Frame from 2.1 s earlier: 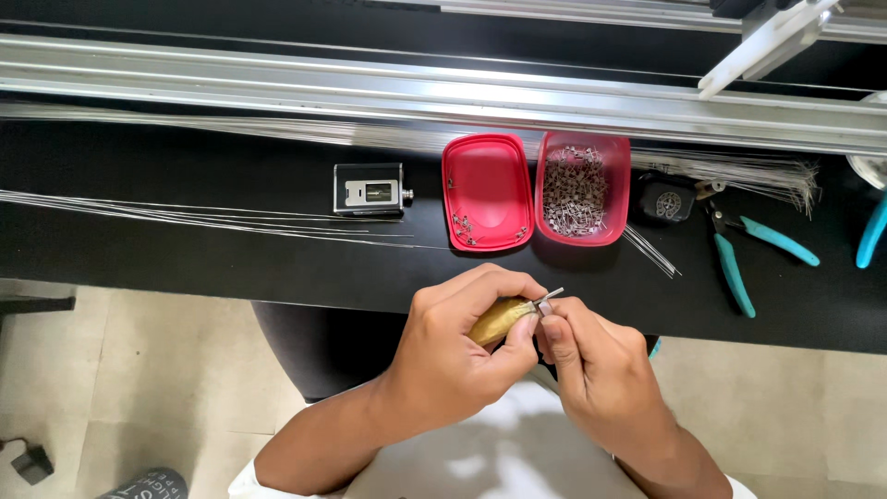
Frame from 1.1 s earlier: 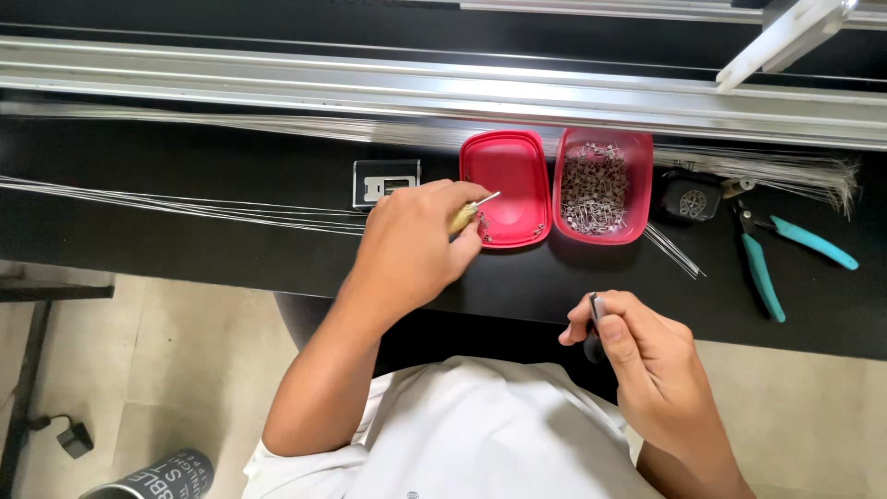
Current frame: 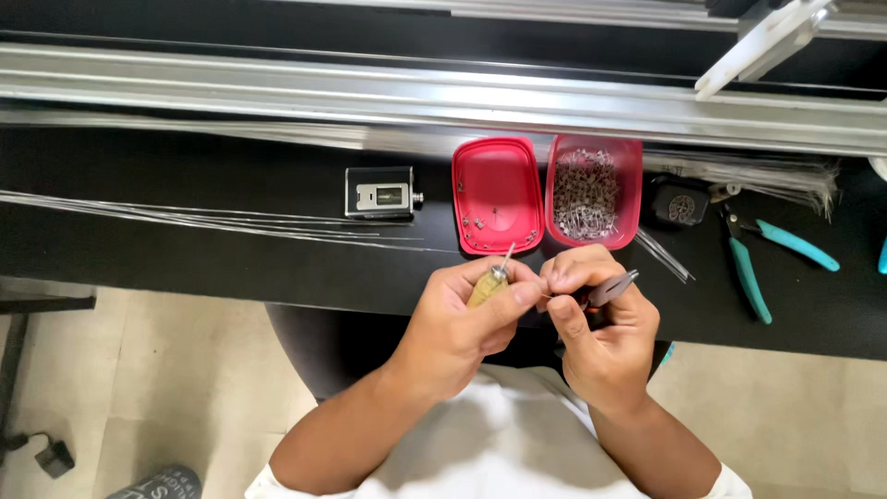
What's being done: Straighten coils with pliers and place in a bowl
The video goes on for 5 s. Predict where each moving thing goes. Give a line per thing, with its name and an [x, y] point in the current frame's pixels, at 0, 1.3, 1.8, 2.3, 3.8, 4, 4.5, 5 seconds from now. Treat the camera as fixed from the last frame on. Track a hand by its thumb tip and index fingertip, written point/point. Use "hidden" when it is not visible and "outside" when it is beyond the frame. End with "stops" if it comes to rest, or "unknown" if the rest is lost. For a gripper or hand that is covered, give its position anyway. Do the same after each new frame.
wooden-handled coil rod tool: [489, 283] [500, 316] [506, 316] [492, 317] [506, 317] stops
black-handled needle-nose pliers: [601, 295] [565, 308] [549, 311] [541, 317] [554, 312] stops
small wire coil: [546, 292] [535, 294] [533, 297] [526, 296] [536, 293] [536, 297] stops
left hand: [535, 286]/[537, 291] [517, 309]/[530, 284] [517, 308]/[525, 291] [515, 308]/[527, 291] [522, 312]/[535, 282] [522, 313]/[533, 286] [530, 315]/[537, 292] [522, 321]/[535, 299]
right hand: [556, 293]/[557, 288] [567, 321]/[547, 292] [557, 322]/[537, 304] [551, 329]/[530, 314] [564, 324]/[537, 306] [561, 326]/[538, 314] [561, 323]/[546, 335] [560, 322]/[540, 330]

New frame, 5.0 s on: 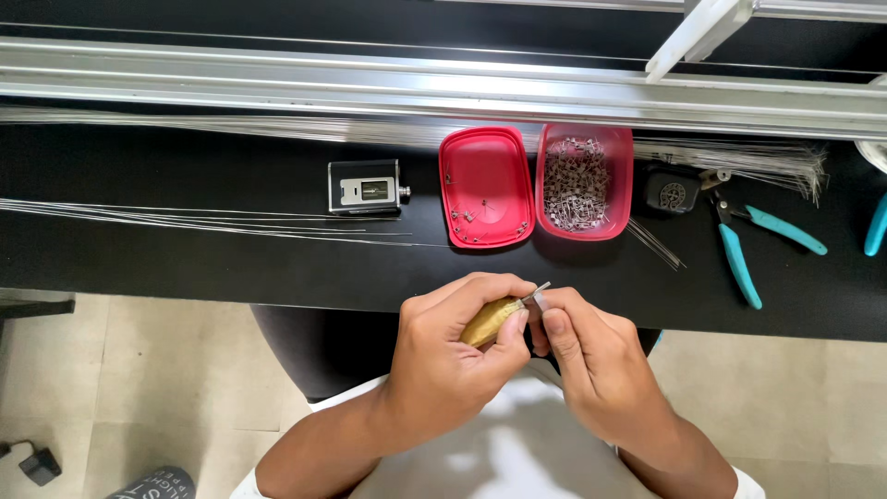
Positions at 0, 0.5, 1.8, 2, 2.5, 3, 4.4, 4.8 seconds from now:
wooden-handled coil rod tool: [496, 317] [491, 284] [496, 264] [508, 307] [503, 314] [498, 318] stops
black-handled needle-nose pliers: [545, 308] [586, 298] [613, 297] [638, 295] [618, 297] [558, 307] [544, 311] [548, 311]
small wire coil: [531, 298] [525, 275] hidden hidden hidden hidden hidden hidden
small wire coil: hidden hidden [547, 288] [582, 283] [562, 286] [536, 298] stops
left hand: [514, 317]/[527, 294] [510, 289]/[527, 272] [540, 280]/[543, 282] [541, 306]/[563, 265] [535, 314]/[558, 283] [523, 314]/[539, 293] [521, 319]/[532, 296] [516, 320]/[529, 295]
right hand: [553, 316]/[533, 324] [599, 296]/[566, 306] [559, 292]/[569, 285] [586, 282]/[583, 275] [558, 299]/[574, 270] [568, 318]/[544, 312] [554, 322]/[534, 322] [556, 321]/[533, 330]

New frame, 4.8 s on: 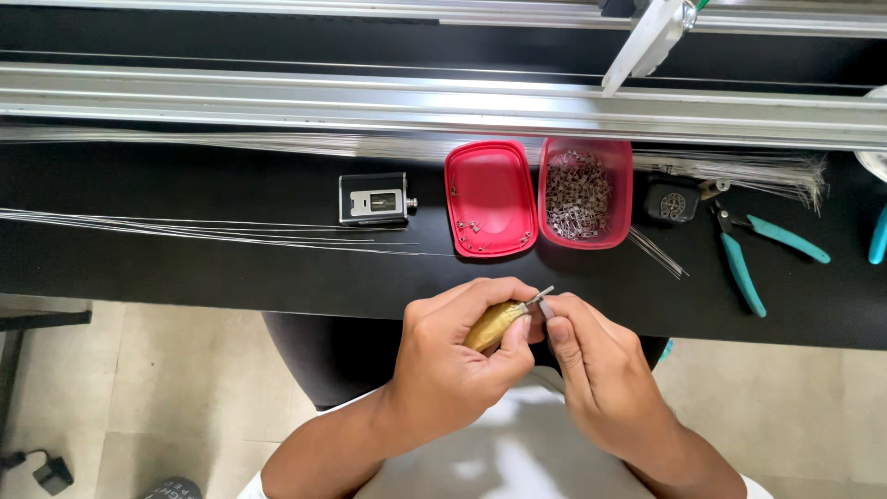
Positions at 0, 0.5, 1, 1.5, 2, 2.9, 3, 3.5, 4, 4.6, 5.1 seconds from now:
wooden-handled coil rod tool: [499, 322] [519, 265] [475, 230] [478, 230] [490, 260] [500, 307] [497, 310] [502, 315] [497, 311] [503, 321] [501, 323]
black-handled needle-nose pliers: [549, 315] [607, 297] [588, 311] [601, 303] [581, 289] [594, 288] [591, 303] [554, 306] [549, 306] [553, 316] [553, 318]
small wire coil: [534, 301] [565, 254] hidden hidden hidden hidden hidden hidden hidden hidden hidden
small wire coil: hidden hidden hidden hidden [533, 275] [537, 289] [534, 290] [537, 296] [532, 288] [540, 303] [536, 306]
left hand: [517, 322]/[529, 298] [535, 269]/[561, 247] [468, 241]/[463, 242] [499, 238]/[503, 239] [521, 274]/[524, 273] [528, 303]/[548, 284] [522, 304]/[538, 286] [517, 313]/[534, 291] [515, 303]/[525, 288] [529, 316]/[537, 301] [521, 325]/[532, 301]
right hand: [556, 324]/[535, 334] [626, 295]/[586, 302] [605, 307]/[568, 320] [566, 298]/[569, 300] [532, 279]/[542, 275] [562, 323]/[586, 242] [571, 317]/[566, 279] [563, 317]/[542, 302] [559, 320]/[535, 303] [560, 329]/[544, 321] [563, 328]/[544, 332]

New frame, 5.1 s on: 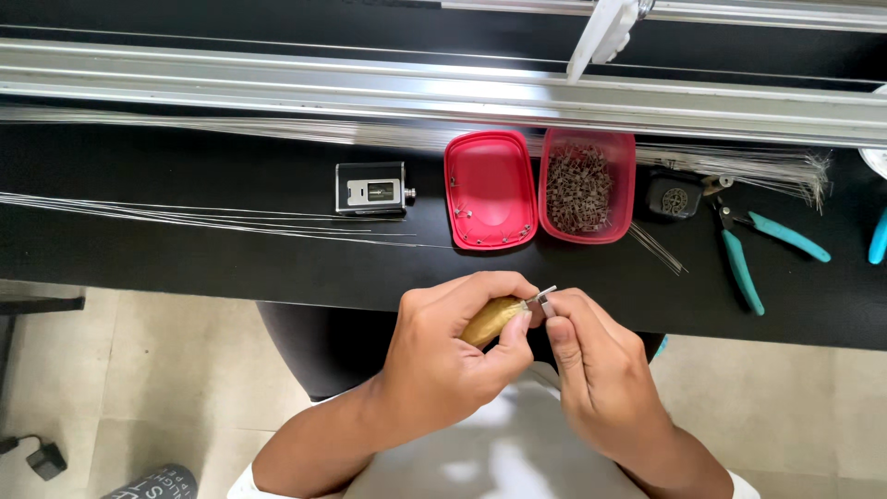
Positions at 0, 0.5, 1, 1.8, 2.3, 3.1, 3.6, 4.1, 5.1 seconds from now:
wooden-handled coil rod tool: [498, 317] [502, 259] [521, 235] [480, 257] [495, 316] [500, 315] [503, 311] [498, 313] [487, 244]
black-handled needle-nose pliers: [550, 313] [595, 298] [600, 300] [599, 266] [616, 286] [554, 303] [556, 310] [543, 309] [588, 298]
small wire coil: [534, 301] [536, 251] hidden hidden hidden hidden hidden hidden hidden
small wire coil: hidden hidden hidden [541, 248] [563, 286] [533, 293] [533, 288] [535, 295] [519, 239]
left hand: [518, 320]/[530, 295] [520, 266]/[530, 250] [517, 241]/[501, 243] [514, 254]/[528, 248] [528, 309]/[545, 280] [516, 306]/[534, 286] [513, 306]/[524, 283] [522, 308]/[537, 299] [503, 250]/[516, 240]
right hand: [560, 323]/[541, 327] [606, 300]/[572, 309] [605, 306]/[580, 309] [561, 257]/[553, 239] [572, 289]/[573, 282] [562, 314]/[538, 294] [564, 324]/[539, 309] [550, 321]/[540, 317] [582, 307]/[568, 312]

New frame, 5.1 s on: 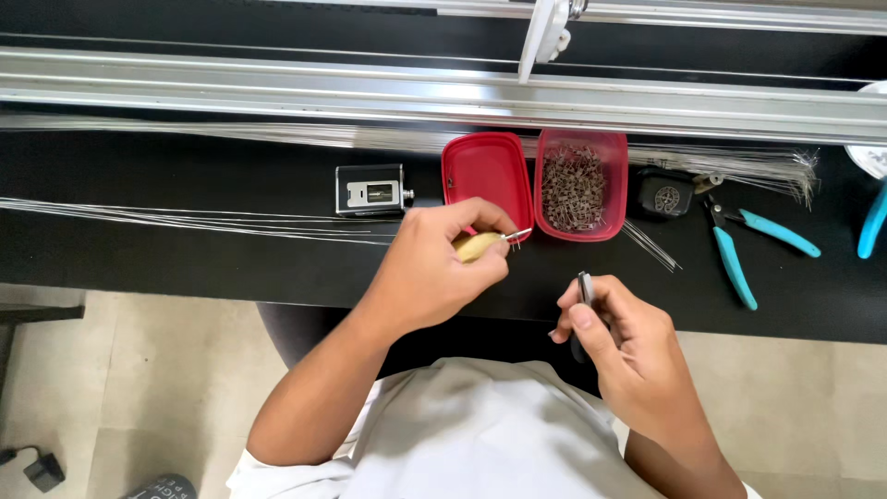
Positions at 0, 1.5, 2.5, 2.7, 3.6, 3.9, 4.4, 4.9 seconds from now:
wooden-handled coil rod tool: [482, 245] [483, 282] [490, 314] [486, 308] [495, 302] [486, 311] stops
black-handled needle-nose pliers: [583, 298] [578, 280] [601, 288] [570, 286] [540, 298] [535, 302] [528, 306] [528, 307]
small wire coil: hidden [543, 277] [544, 288] [522, 288] [518, 286] [518, 284] [517, 294] [519, 297]
left hand: [498, 251]/[511, 241] [542, 277]/[544, 274] [523, 311]/[534, 284] [514, 301]/[526, 282] [499, 297]/[513, 279] [501, 302]/[514, 282] [502, 308]/[518, 298] [503, 316]/[515, 294]
right hand: [577, 307]/[563, 312] [549, 283]/[538, 274] [554, 290]/[551, 281] [542, 313]/[552, 245] [548, 312]/[522, 305] [542, 312]/[521, 299] [537, 317]/[524, 310] [538, 317]/[521, 328]

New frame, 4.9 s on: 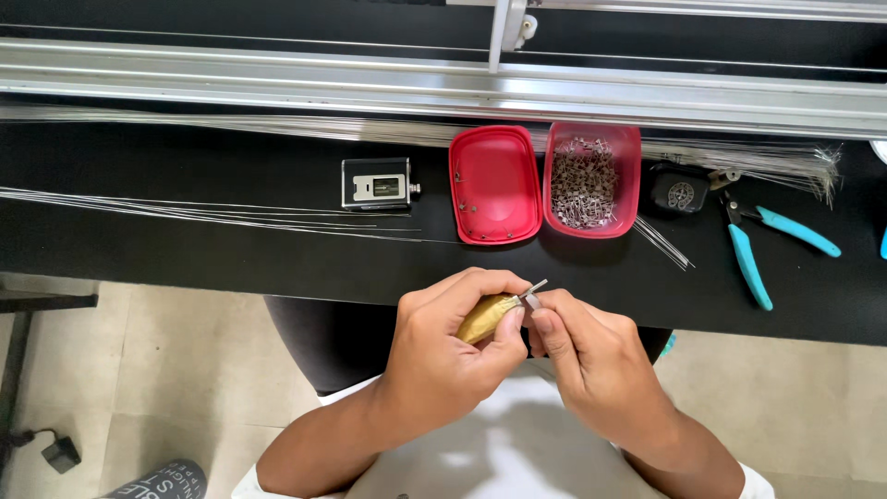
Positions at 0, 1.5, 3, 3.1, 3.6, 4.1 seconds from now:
wooden-handled coil rod tool: [489, 315] [505, 220] [508, 311] [503, 309] [512, 308] [498, 315]
black-handled needle-nose pliers: [535, 305] [607, 288] [596, 288] [580, 303] [553, 302] [542, 309]
left hand: [509, 314]/[522, 292] [498, 220]/[488, 224] [527, 303]/[539, 285] [522, 302]/[531, 282] [519, 301]/[534, 284] [518, 309]/[533, 297]
right hand: [545, 315]/[528, 326] [618, 289]/[585, 296] [572, 322]/[578, 256] [572, 321]/[558, 290] [561, 315]/[541, 310] [550, 323]/[537, 313]

